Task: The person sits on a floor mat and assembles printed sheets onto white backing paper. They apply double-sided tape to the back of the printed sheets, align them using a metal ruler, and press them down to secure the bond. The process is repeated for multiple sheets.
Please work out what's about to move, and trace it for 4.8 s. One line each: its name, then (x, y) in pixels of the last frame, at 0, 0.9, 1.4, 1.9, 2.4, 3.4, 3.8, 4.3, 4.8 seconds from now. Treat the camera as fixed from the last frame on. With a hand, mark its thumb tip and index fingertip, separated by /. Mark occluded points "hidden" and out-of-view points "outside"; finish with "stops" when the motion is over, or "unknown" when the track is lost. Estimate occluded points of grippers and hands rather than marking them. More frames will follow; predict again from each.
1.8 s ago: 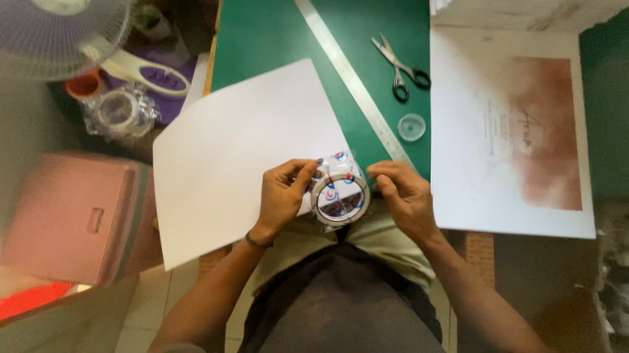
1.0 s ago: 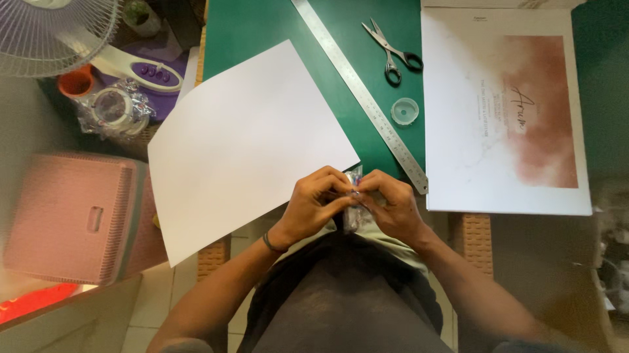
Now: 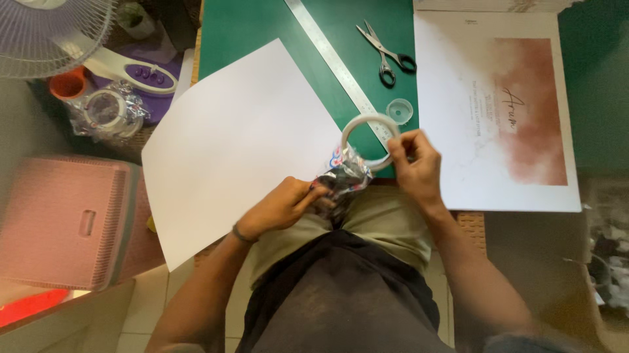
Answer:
white double-sided tape roll: (371, 141) (357, 135) (357, 135) (354, 172) (334, 198) (338, 193) (339, 199) (357, 196) (355, 189)
left hand: (327, 193)/(330, 200) (326, 187)/(328, 169) (328, 185)/(328, 166) (330, 183)/(319, 146) (330, 182)/(328, 152) (326, 177)/(330, 152) (335, 187)/(339, 168) (340, 202)/(344, 189) (328, 176)/(328, 174)

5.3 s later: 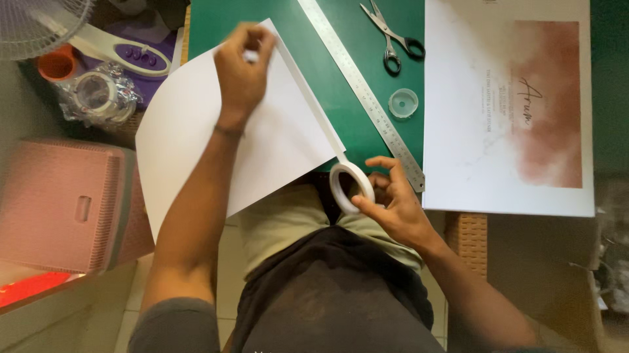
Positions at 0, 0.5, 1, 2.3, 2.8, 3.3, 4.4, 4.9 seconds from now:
white double-sided tape roll: (351, 187) (359, 195) (354, 200) (362, 192) (362, 192) (360, 192) (347, 151) (349, 141)
black-handled scissors: (392, 38) (392, 38) (392, 38) (392, 38) (392, 38) (392, 38) (391, 47) (372, 142)
left hand: (275, 40)/(274, 46) (262, 27)/(259, 32) (260, 15)/(256, 24) unknown
right hand: (356, 201)/(367, 167) (364, 191)/(358, 178) (355, 192)/(348, 182) (360, 184)/(355, 176) (361, 182)/(354, 173) (356, 187)/(352, 174) (408, 74)/(404, 45) (400, 134)/(386, 124)

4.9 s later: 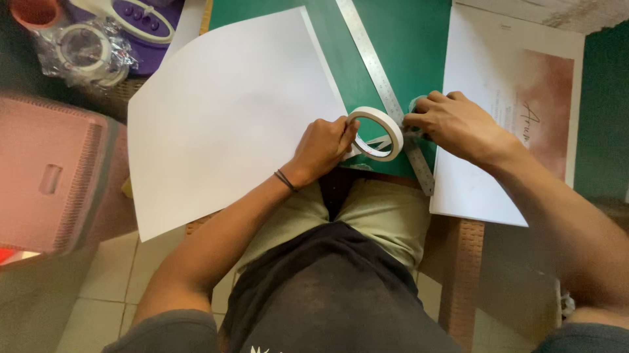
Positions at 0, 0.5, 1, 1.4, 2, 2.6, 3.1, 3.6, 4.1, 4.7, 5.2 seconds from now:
white double-sided tape roll: (374, 133) (375, 132) (367, 152) (415, 121) (356, 159) (368, 183) (374, 187) (374, 189) (370, 187) (369, 168) (370, 143)
black-handled scissors: (395, 137) (390, 145) (409, 56) (416, 50) (416, 50) (416, 50) (416, 50) (416, 50) (416, 50) (416, 50) (404, 54)
left hand: (359, 121)/(350, 136) (359, 120)/(349, 136) (356, 132)/(350, 136) (359, 149)/(361, 127) (348, 122)/(355, 127) (298, 4)/(294, 6) (295, 1)/(290, 4) unknown
right hand: (419, 132)/(405, 121) (425, 143)/(404, 130) (412, 79)/(422, 68) (385, 155)/(381, 146) (359, 190)/(355, 182) (367, 183)/(372, 168) (373, 177)/(373, 166) (372, 178)/(372, 169) (365, 179)/(364, 168) (394, 125)/(385, 121) (420, 91)/(414, 61)

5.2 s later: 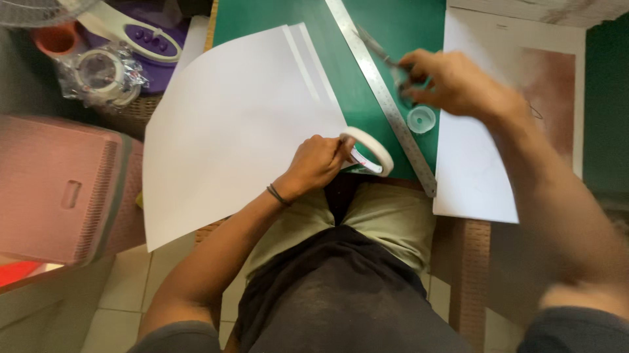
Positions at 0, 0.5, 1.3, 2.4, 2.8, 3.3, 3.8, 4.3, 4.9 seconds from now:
white double-sided tape roll: (367, 151) (358, 149) (397, 60) (414, 46) stops
black-handled scissors: (392, 65) (403, 132) (408, 60) stops
white sheets with pink 'Uun' print: (246, 133) (246, 133) (240, 128) (275, 108) (258, 139) (365, 98) (375, 155) (365, 171) (313, 171)
left hand: (353, 141)/(347, 156) (345, 136)/(343, 144) (335, 158)/(315, 117) (178, 166)/(184, 164) (169, 244)/(185, 247) (233, 120)/(215, 76) (166, 110)/(195, 105) (125, 120)/(166, 113) (221, 50)/(221, 56)
right hand: (412, 99)/(405, 70) (426, 134)/(414, 122) (399, 95)/(394, 93) (358, 213)/(348, 214) (331, 160)/(322, 157) (484, 104)/(479, 106) outside/(611, 117) outside/(595, 139) (348, 44)/(356, 52)

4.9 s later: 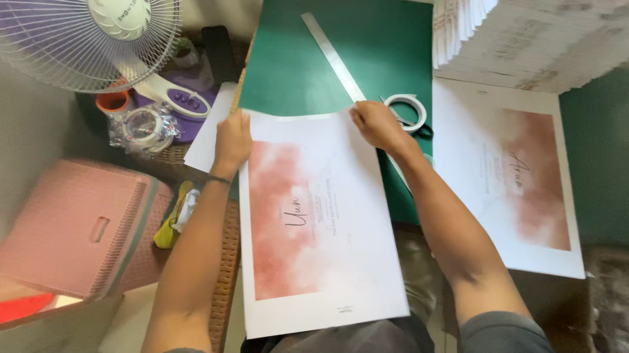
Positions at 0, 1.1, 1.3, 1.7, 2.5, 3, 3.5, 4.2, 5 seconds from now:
white sheets with pink 'Uun' print: (319, 218) (329, 215) (326, 211) (324, 207) (330, 203) (327, 201) (324, 206) (322, 212) (322, 201)
left hand: (246, 112)/(245, 117) (278, 139)/(273, 121) (260, 144)/(252, 122) (263, 146)/(251, 126) (269, 146)/(253, 123) (265, 146)/(252, 127) (267, 145)/(253, 124) (272, 134)/(260, 118) (281, 138)/(247, 118)
right hand: (352, 109)/(358, 116) (313, 132)/(318, 128) (355, 124)/(359, 122) (284, 151)/(275, 137) (257, 110)/(262, 100) (270, 104)/(273, 104) (406, 149)/(410, 145) (303, 125)/(305, 118) (309, 159)/(313, 135)

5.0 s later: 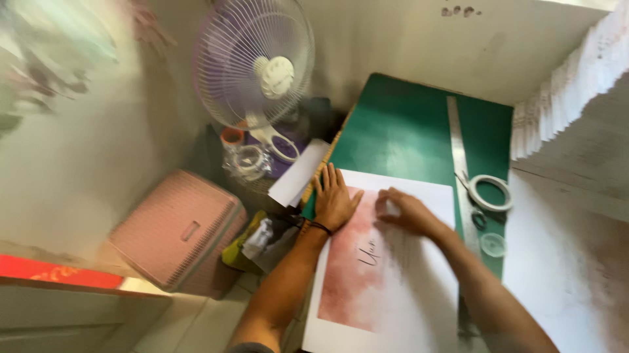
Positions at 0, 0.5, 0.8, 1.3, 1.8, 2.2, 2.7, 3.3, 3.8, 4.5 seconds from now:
white sheets with pink 'Uun' print: (388, 260) (410, 169) (391, 258) (395, 268) (395, 267) (391, 265) stops
left hand: (361, 192)/(335, 169) (334, 170)/(351, 169) (349, 186)/(348, 174) (353, 182)/(349, 171) (366, 182)/(367, 180) (346, 192)/(339, 173) (343, 199)/(338, 179) (351, 200)/(339, 180) (350, 201)/(339, 180) (346, 200)/(339, 180)
right hand: (383, 216)/(391, 196) (392, 196)/(393, 181) (405, 265)/(404, 241) (383, 173)/(380, 170) (373, 189)/(375, 185) (437, 190)/(442, 195) (343, 175)/(345, 173) (342, 164)/(343, 159) (341, 168)/(343, 169) (342, 166)/(342, 168)

